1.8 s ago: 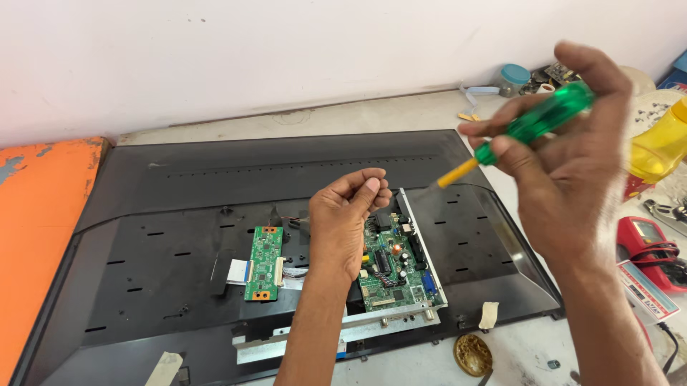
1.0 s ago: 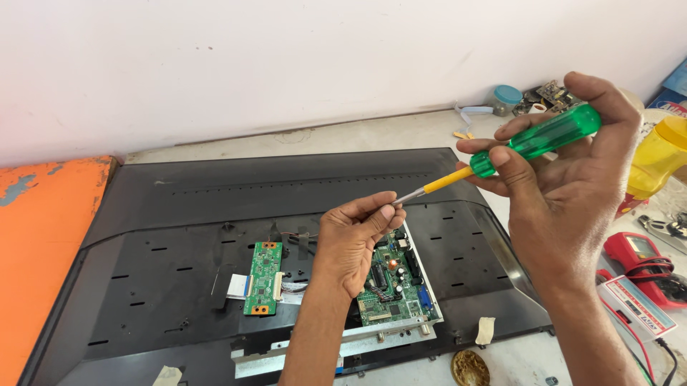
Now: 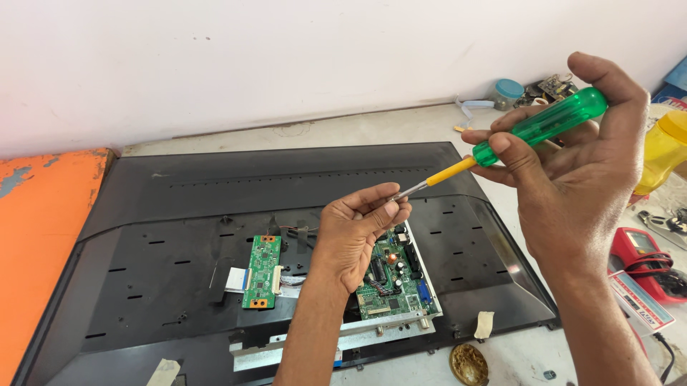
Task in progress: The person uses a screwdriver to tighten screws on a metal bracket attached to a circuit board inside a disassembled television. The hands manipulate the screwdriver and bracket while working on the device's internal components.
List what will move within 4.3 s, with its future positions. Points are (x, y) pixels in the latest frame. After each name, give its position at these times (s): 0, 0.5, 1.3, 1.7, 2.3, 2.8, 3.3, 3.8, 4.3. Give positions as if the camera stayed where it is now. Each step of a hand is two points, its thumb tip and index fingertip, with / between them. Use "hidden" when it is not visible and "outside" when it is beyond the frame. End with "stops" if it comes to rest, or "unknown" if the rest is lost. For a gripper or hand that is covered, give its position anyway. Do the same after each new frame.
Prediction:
green-handled screwdriver with yellow shaft: (500, 146) (490, 155) (444, 174) (442, 175) (433, 170) (427, 165) (420, 165) stops
small dark screw: (391, 199) (406, 205) (402, 222) (402, 220) (399, 221) hidden hidden hidden hidden
left hand: (395, 206)/(396, 189) (391, 223)/(384, 188) (390, 257)/(396, 200) (390, 259)/(395, 201) (389, 260)/(394, 199) (389, 259)/(392, 197) (389, 261)/(393, 202) (390, 259)/(391, 199) (392, 261)/(387, 205)
right hand: (494, 133)/(572, 62) (481, 146)/(540, 78) (433, 173)/(457, 118) (430, 173)/(454, 121) (416, 171)/(446, 106) (421, 167)/(441, 106) (413, 163)/(423, 104) (411, 161)/(429, 100) (405, 168)/(426, 108)

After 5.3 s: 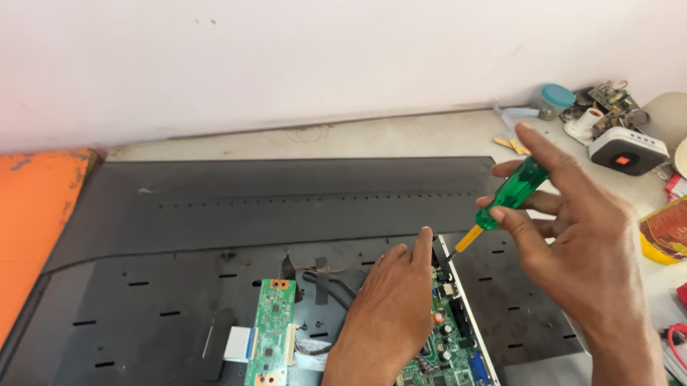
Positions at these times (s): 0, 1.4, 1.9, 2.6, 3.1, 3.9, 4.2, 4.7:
green-handled screwdriver with yellow shaft: (498, 207) (502, 209) (497, 209) (502, 206) (513, 212) (519, 216) (522, 219) (516, 219)
green main circuit board with metal bracket: (440, 345) (443, 345) (440, 344) (422, 331) stops
left hand: (433, 316)/(418, 229) (427, 310)/(427, 236) (425, 311)/(429, 237) (416, 283)/(425, 237) (425, 275)/(426, 261) (429, 267)/(426, 268) (430, 266)/(424, 264) (427, 274)/(425, 263)
right hand: (502, 212)/(522, 124) (509, 214)/(527, 125) (508, 215)/(519, 132) (508, 207)/(527, 120) (519, 211)/(552, 120) (524, 212)/(566, 122) (521, 215)/(567, 125) (510, 209)/(558, 126)

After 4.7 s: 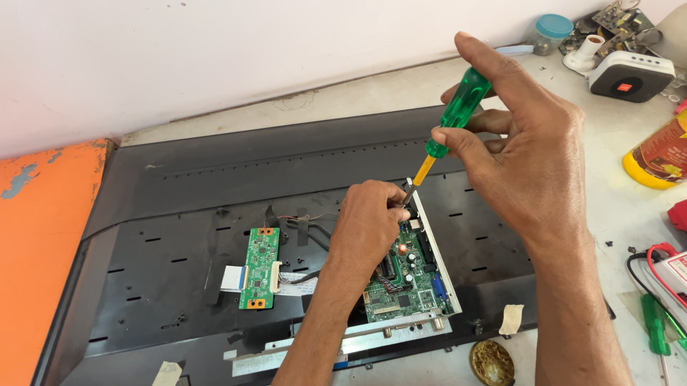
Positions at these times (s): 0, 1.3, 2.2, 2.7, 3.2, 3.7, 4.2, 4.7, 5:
green-handled screwdriver with yellow shaft: (445, 136) (431, 134) (428, 145) (436, 146) (434, 147) (432, 148) (435, 145) (432, 147) (426, 150)
left hand: (406, 212)/(406, 203) (399, 238)/(409, 197) (402, 239)/(408, 197) (401, 238)/(408, 198) (404, 243)/(409, 201) (404, 242)/(408, 202) (402, 243)/(406, 201) (394, 238)/(398, 167) (391, 235)/(395, 168)
right hand: (444, 130)/(461, 38) (428, 132)/(429, 53) (407, 143)/(414, 67) (413, 147)/(427, 73) (414, 149)/(422, 72) (414, 148)/(421, 79) (422, 140)/(428, 68) (430, 137)/(422, 70) (414, 137)/(410, 73)

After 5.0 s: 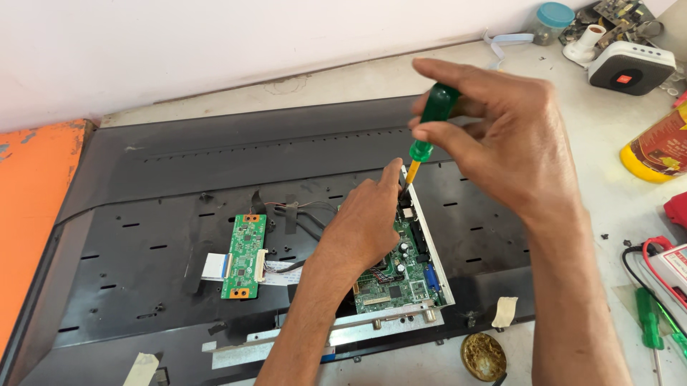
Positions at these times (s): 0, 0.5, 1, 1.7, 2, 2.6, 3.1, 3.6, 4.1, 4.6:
green-handled screwdriver with yellow shaft: (427, 138) (428, 134) (424, 133) (428, 139) (430, 141) (438, 138) (675, 115) outside outside outside
green main circuit board with metal bracket: (397, 258) (398, 259) (398, 259) (399, 260) (400, 260) (408, 260) (394, 284) (436, 269) stops
left hand: (386, 229)/(392, 160) (388, 229)/(396, 160) (391, 233)/(396, 162) (390, 232)/(396, 162) (393, 236)/(395, 161) (406, 233)/(396, 154) (379, 246)/(372, 177) (558, 226)/(553, 229) (600, 243)/(600, 239) (556, 223)/(567, 216)
right hand: (415, 125)/(413, 55) (428, 128)/(422, 50) (424, 128)/(417, 49) (421, 128)/(415, 56) (430, 130)/(413, 64) (430, 129)/(418, 64) (682, 91)/outside unknown

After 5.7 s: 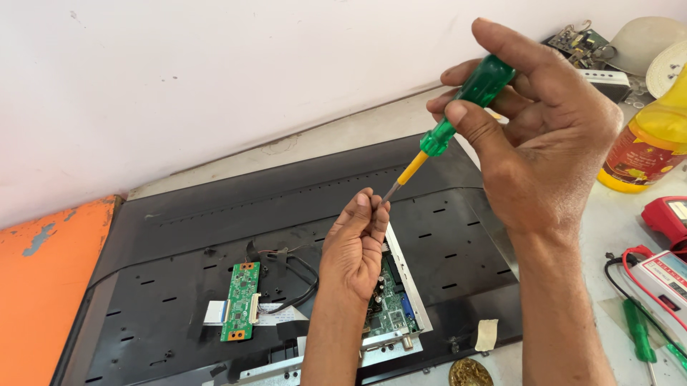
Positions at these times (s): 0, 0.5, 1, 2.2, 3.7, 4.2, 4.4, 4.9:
green-handled screwdriver with yellow shaft: (447, 129) (443, 128) (434, 129) (433, 125) (425, 150) (408, 160) stops
small dark screw: (381, 204) (375, 200) (370, 198) (371, 200) (413, 207) (400, 220) stops
left hand: (362, 198)/(370, 193) (357, 194)/(369, 196) (354, 193)/(370, 196) (355, 191)/(371, 197) (399, 254)/(369, 206) stops
right hand: (448, 99)/(482, 31) (448, 100)/(481, 38) (443, 103)/(469, 43) (433, 102)/(472, 44) (404, 133)/(425, 86) (388, 143)/(407, 103) (387, 144)/(404, 104) (382, 146)/(398, 107)

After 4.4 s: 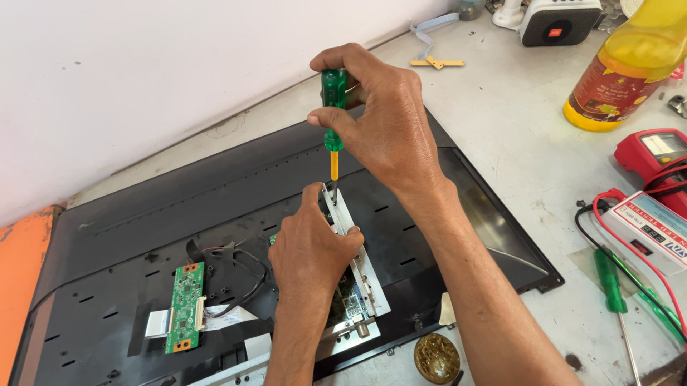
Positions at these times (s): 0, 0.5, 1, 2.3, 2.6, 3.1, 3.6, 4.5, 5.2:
green-handled screwdriver with yellow shaft: (334, 133) (331, 135) (322, 138) (326, 117) (310, 117) (311, 121) (304, 122) (336, 110) (434, 94)
green main circuit board with metal bracket: (336, 279) (336, 278) (335, 278) (330, 280) (328, 282) (329, 284) (326, 283) (332, 280) (322, 277)
left hand: (355, 235)/(320, 191) (357, 234)/(321, 191) (363, 235)/(319, 190) (339, 209)/(329, 191) (340, 206)/(331, 195) (337, 200)/(334, 202) (330, 200)/(325, 198) (347, 209)/(323, 183) (351, 223)/(320, 194)
right hand: (309, 117)/(317, 67) (303, 121)/(311, 72) (305, 133)/(289, 62) (315, 99)/(293, 15) (299, 99)/(275, 6) (302, 98)/(273, 2) (295, 102)/(260, 5) (327, 94)/outside (420, 75)/outside

